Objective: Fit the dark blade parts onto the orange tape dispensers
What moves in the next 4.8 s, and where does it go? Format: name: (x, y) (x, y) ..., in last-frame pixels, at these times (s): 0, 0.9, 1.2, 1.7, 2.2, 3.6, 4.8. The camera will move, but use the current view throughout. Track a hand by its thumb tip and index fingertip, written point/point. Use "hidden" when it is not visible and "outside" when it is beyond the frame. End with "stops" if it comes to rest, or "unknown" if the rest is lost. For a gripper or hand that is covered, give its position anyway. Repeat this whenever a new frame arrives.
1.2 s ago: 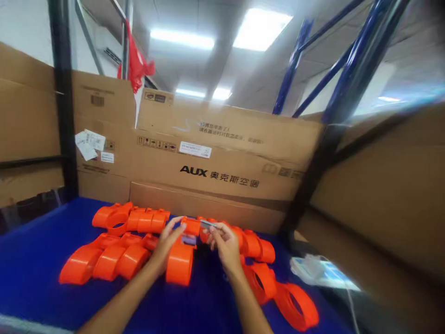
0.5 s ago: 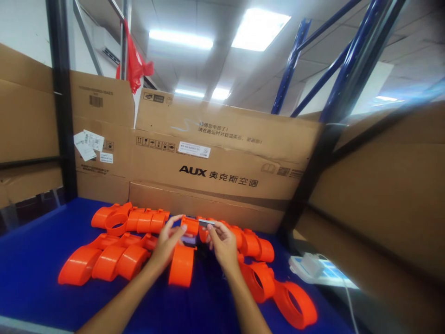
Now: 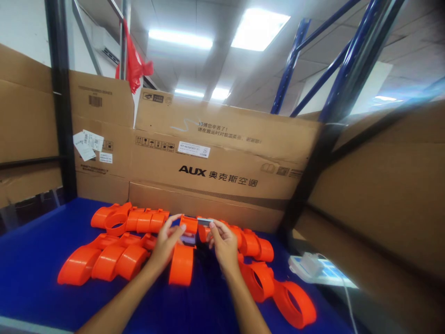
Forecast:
orange tape dispenser: (183, 255) (181, 255) (181, 255) (181, 255) (181, 254) (177, 248) (186, 260)
silver metal blade: (205, 220) (205, 221) (205, 222) (205, 220) (199, 219) (183, 212) (191, 220)
right hand: (211, 222)/(209, 221) (211, 223)/(211, 222) (211, 223)/(210, 224) (210, 224)/(208, 222) (208, 225)/(206, 220) (204, 234)/(201, 227) (209, 229)/(209, 216)

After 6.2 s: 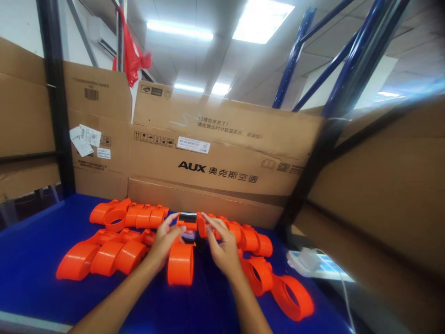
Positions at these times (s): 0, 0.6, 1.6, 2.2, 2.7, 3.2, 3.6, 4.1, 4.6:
orange tape dispenser: (182, 254) (179, 254) (179, 254) (183, 258) (184, 261) (184, 261) (185, 261) (184, 262) (181, 279)
small blue side cap: hidden hidden (210, 235) (205, 223) (202, 225) (200, 229) (199, 228) (198, 226) (202, 238)
left hand: (187, 225)/(183, 212) (186, 223)/(182, 214) (186, 223)/(183, 215) (190, 226)/(186, 215) (191, 227)/(185, 215) (190, 227)/(185, 215) (190, 227)/(186, 216) (191, 227)/(187, 217) (197, 242)/(199, 220)
right hand: (210, 227)/(203, 215) (212, 255)/(206, 250) (212, 235)/(208, 233) (211, 228)/(211, 223) (203, 234)/(202, 222) (202, 236)/(202, 226) (202, 235)/(200, 231) (203, 237)/(200, 234) (211, 231)/(202, 219)

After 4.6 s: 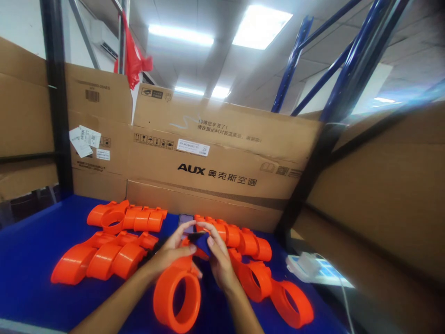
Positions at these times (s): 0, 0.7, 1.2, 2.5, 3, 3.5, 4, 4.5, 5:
orange tape dispenser: (179, 284) (177, 284) (171, 264) (178, 269) (184, 255) (195, 236) (198, 245) (199, 246) (185, 230)
small blue side cap: (200, 241) (193, 242) (174, 223) hidden (171, 221) (178, 225) (182, 228) (183, 231) hidden
curved blue plastic cover: hidden hidden hidden (196, 229) (201, 223) (214, 225) (205, 230) (206, 233) (204, 239)
left hand: (195, 245)/(197, 223) (194, 240)/(197, 227) (174, 218)/(179, 213) (179, 225)/(186, 218) (168, 216)/(181, 212) (183, 225)/(177, 209) (187, 230)/(183, 212) (187, 233)/(183, 211) (185, 239)/(183, 213)
right hand: (210, 235)/(201, 222) (196, 235)/(200, 234) (197, 263)/(191, 254) (201, 236)/(200, 221) (208, 230)/(207, 218) (215, 235)/(218, 220) (206, 240)/(205, 224) (206, 241)/(207, 222) (202, 249)/(210, 223)

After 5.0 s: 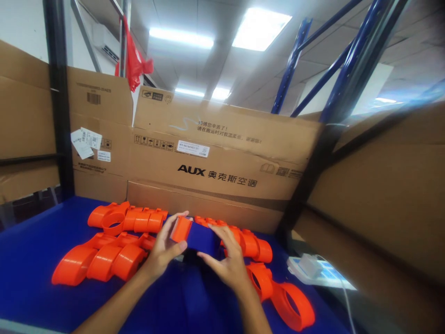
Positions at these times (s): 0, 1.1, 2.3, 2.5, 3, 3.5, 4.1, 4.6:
orange tape dispenser: (185, 232) (189, 229) (188, 216) (185, 221) (180, 226) (172, 224) stops
orange tape dispenser: (156, 221) (156, 221) hidden hidden hidden (156, 223) (179, 208) (210, 263)
curved blue plastic cover: (204, 240) (199, 242) (185, 213) hidden hidden hidden hidden hidden
left hand: (185, 241)/(183, 215) (183, 231)/(177, 220) (179, 224)/(169, 219) (178, 224)/(171, 217) (178, 223)/(172, 210) (154, 230)/(165, 212) (177, 223)/(192, 192) (210, 266)/(214, 227)
right hand: (201, 251)/(209, 224) (198, 250)/(203, 224) (232, 225)/(216, 225) (230, 226)/(216, 225) (228, 226)/(217, 227) (226, 227)/(218, 229) (221, 226)/(214, 223) (220, 225)/(215, 223)

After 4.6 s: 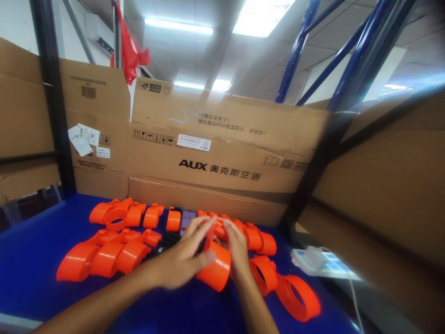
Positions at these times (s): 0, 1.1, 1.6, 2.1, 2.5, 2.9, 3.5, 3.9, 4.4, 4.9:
orange tape dispenser: (215, 258) (181, 226) (179, 225) (177, 224) (177, 225) (173, 222) (179, 228) (181, 242) (183, 245) (184, 245)
left hand: (215, 260)/(217, 221) (182, 207)/(182, 211) (179, 206)/(181, 210) (176, 204)/(177, 210) (176, 204)/(178, 210) (172, 202)/(177, 211) (179, 206)/(181, 213) (184, 211)/(183, 217) (188, 214)/(190, 215) (188, 213)/(189, 206)
right hand: (224, 220)/(218, 217) (201, 263)/(202, 283) unknown

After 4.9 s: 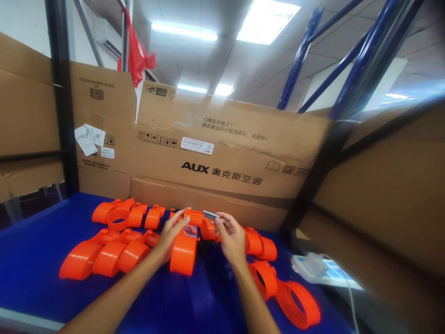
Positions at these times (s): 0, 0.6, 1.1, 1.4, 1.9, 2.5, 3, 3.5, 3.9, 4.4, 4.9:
orange tape dispenser: (185, 247) (181, 246) (183, 247) (184, 245) (187, 251) (178, 238) (179, 238) (190, 246) (195, 255) (194, 258) (186, 254)
silver metal blade: (211, 215) (210, 218) (205, 214) (202, 211) (198, 213) (185, 204) (186, 204) (193, 210) (194, 214) (196, 215) (192, 213)
black blade guard: hidden hidden hidden hidden hidden hidden (206, 254) (213, 219) (205, 218) (202, 220) (192, 217)
left hand: (190, 215)/(191, 209) (190, 217)/(193, 212) (190, 216)/(193, 210) (188, 215)/(190, 208) (192, 220)/(197, 222) (181, 209)/(181, 212) (182, 210)/(182, 211) (191, 217)/(190, 212) (198, 224)/(196, 214) (200, 229)/(198, 217) (194, 222)/(191, 218)
right hand: (216, 218)/(216, 213) (215, 220)/(214, 216) (213, 220)/(214, 212) (212, 221)/(209, 213) (208, 224)/(204, 217) (204, 257)/(202, 253) (205, 260)/(203, 256) (216, 225)/(216, 217) (210, 225)/(209, 216) (208, 226)/(206, 215) (213, 243)/(216, 244)

